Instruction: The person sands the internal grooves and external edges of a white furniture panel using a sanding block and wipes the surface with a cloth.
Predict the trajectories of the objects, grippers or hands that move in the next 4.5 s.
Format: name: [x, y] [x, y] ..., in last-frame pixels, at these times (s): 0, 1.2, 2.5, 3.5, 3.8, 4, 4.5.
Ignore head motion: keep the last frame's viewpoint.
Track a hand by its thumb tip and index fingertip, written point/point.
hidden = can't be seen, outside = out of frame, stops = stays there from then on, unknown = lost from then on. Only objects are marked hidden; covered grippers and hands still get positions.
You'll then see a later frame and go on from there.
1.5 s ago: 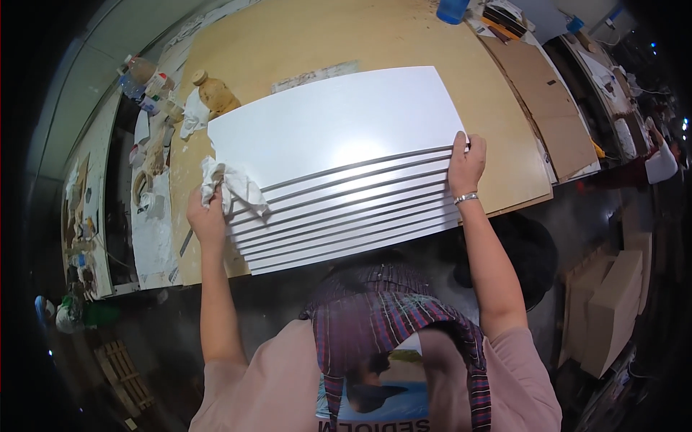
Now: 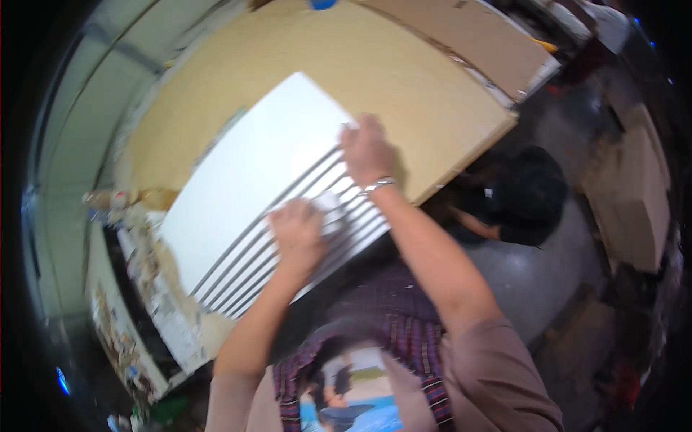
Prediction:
white wiping cloth: [324, 211] [310, 255] [253, 285] [224, 326] [292, 260] [287, 258] [337, 243]
left hand: [314, 229]/[319, 220] [303, 241]/[307, 228] [264, 295]/[260, 295] [234, 333]/[225, 321] [334, 259]/[330, 244] [316, 267]/[315, 252] [345, 267]/[351, 250]
right hand: [343, 129]/[358, 123] [357, 124]/[370, 123] [385, 114]/[392, 121] [391, 110]/[395, 116] [381, 110]/[387, 115] [380, 114]/[387, 119] [388, 136]/[385, 145]

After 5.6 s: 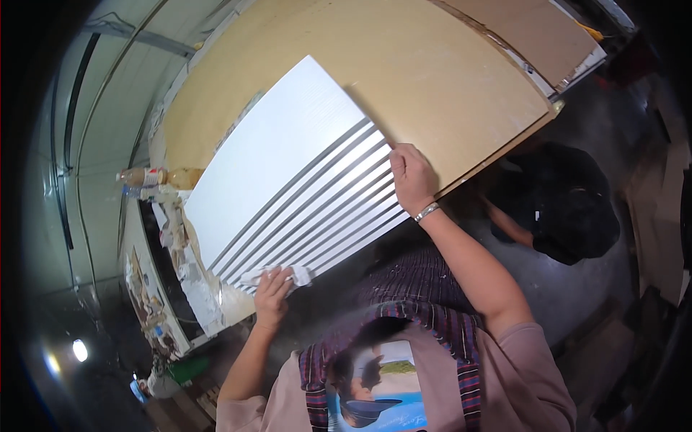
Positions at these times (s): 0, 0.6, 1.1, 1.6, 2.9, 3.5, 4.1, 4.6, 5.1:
white wiping cloth: [283, 276] [309, 247] [259, 289] [384, 191] [257, 288] [255, 307] [247, 301] [322, 267] [350, 236]
left hand: [290, 288]/[295, 280] [302, 265]/[308, 259] [262, 302]/[263, 296] [401, 217]/[408, 202] [267, 303]/[263, 290] [263, 308]/[258, 301] [252, 301]/[247, 300] [323, 284]/[320, 255] [260, 217]/[248, 200]
right hand: [393, 154]/[391, 154] [394, 147]/[396, 156] [401, 136]/[404, 149] [414, 144]/[402, 152] [428, 134]/[424, 141] [439, 131]/[436, 144] [437, 130]/[434, 141] [331, 263]/[322, 247] [361, 239]/[346, 229]

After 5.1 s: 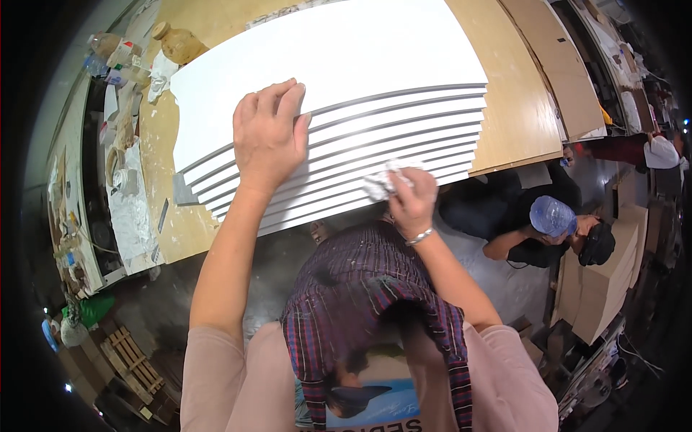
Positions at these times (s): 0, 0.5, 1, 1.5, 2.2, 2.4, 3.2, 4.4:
white wiping cloth: [386, 181] [426, 172] [410, 174] [407, 169] [406, 171] [405, 169] [403, 168] [398, 167]
left hand: [301, 117]/[302, 88] [305, 117]/[304, 89] [304, 113]/[307, 86] [305, 114]/[305, 87] [306, 115]/[305, 88] [306, 113]/[305, 86] [301, 113]/[302, 87] [413, 185]/[430, 168]
right hand: [393, 188]/[390, 172] [421, 170]/[433, 170] [396, 174]/[407, 160] [393, 173]/[416, 157] [394, 175]/[417, 159] [394, 174]/[418, 158] [395, 171]/[415, 158] [460, 147]/[458, 139]

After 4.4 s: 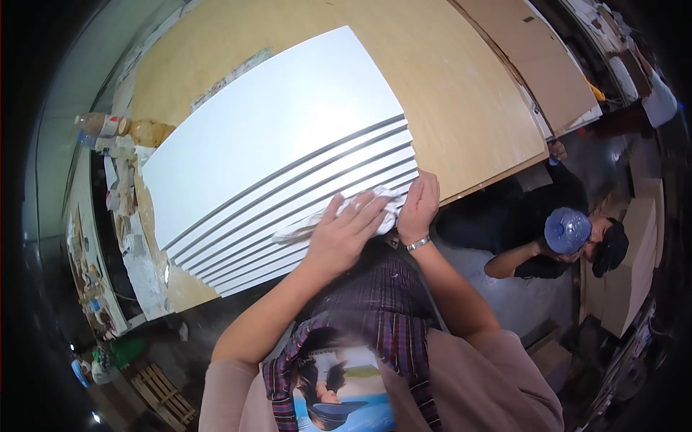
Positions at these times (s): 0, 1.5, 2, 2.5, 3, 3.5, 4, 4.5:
white wiping cloth: [346, 216] [318, 184] [248, 239] [181, 260] [262, 208] [168, 266] [166, 232] [215, 207]
left hand: [365, 232]/[380, 211] [354, 192]/[363, 167] [249, 250]/[247, 228] [187, 265]/[176, 261] [310, 203]/[308, 186] [180, 268]/[167, 257] [185, 242]/[176, 237] [244, 225]/[242, 200]
right hand: [416, 180]/[413, 171] [391, 104]/[414, 119] [411, 100]/[412, 110] [420, 109]/[419, 115] [420, 110]/[422, 116] [419, 108]/[419, 115] [429, 102]/[429, 114] [431, 104]/[431, 116]

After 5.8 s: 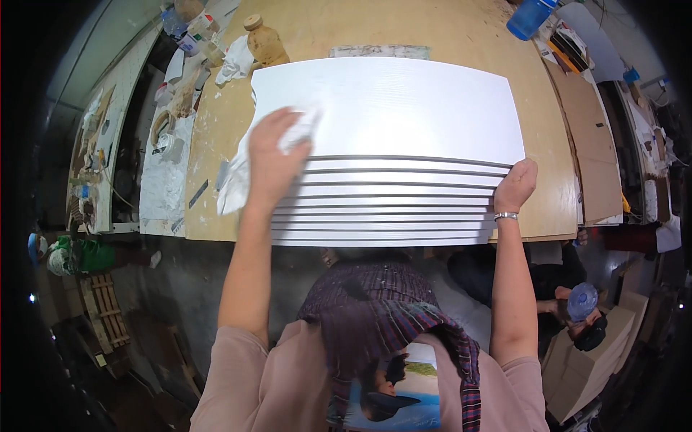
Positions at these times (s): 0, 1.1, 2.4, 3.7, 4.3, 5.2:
white wiping cloth: [270, 151] [205, 190] [381, 144] [357, 90] [355, 91] [466, 90]
narrow gray sanding block: hidden hidden [175, 107] [228, 183] [300, 182] [372, 182]
left hand: [305, 145]/[299, 117] [225, 195]/[216, 182] [183, 153]/[180, 148] [242, 190]/[226, 185] [310, 188]/[296, 180] [377, 194]/[365, 175]
right hand: [523, 161]/[518, 168] [528, 164]/[521, 171] [421, 117]/[411, 108] [380, 98]/[377, 85] [379, 99]/[376, 86] [487, 102]/[484, 87]

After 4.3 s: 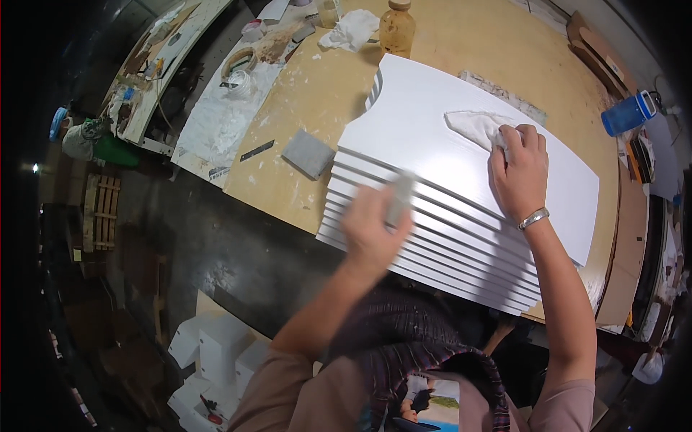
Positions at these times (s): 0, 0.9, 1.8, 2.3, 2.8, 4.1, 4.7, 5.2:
white wiping cloth: [481, 130] [564, 174] [564, 172] [566, 173] stops
narrow gray sanding block: [400, 199] [471, 232] [439, 231] [310, 188] [408, 213] [321, 208] [312, 201] [339, 220]
left hand: [402, 207]/[393, 193] [463, 240]/[466, 221] [429, 239]/[429, 220] [318, 198]/[307, 181] [393, 216]/[405, 203] [322, 211]/[313, 192] [318, 201]/[304, 199] [343, 220]/[332, 211]
right hand: [501, 149]/[503, 135] [577, 193]/[580, 178] stops

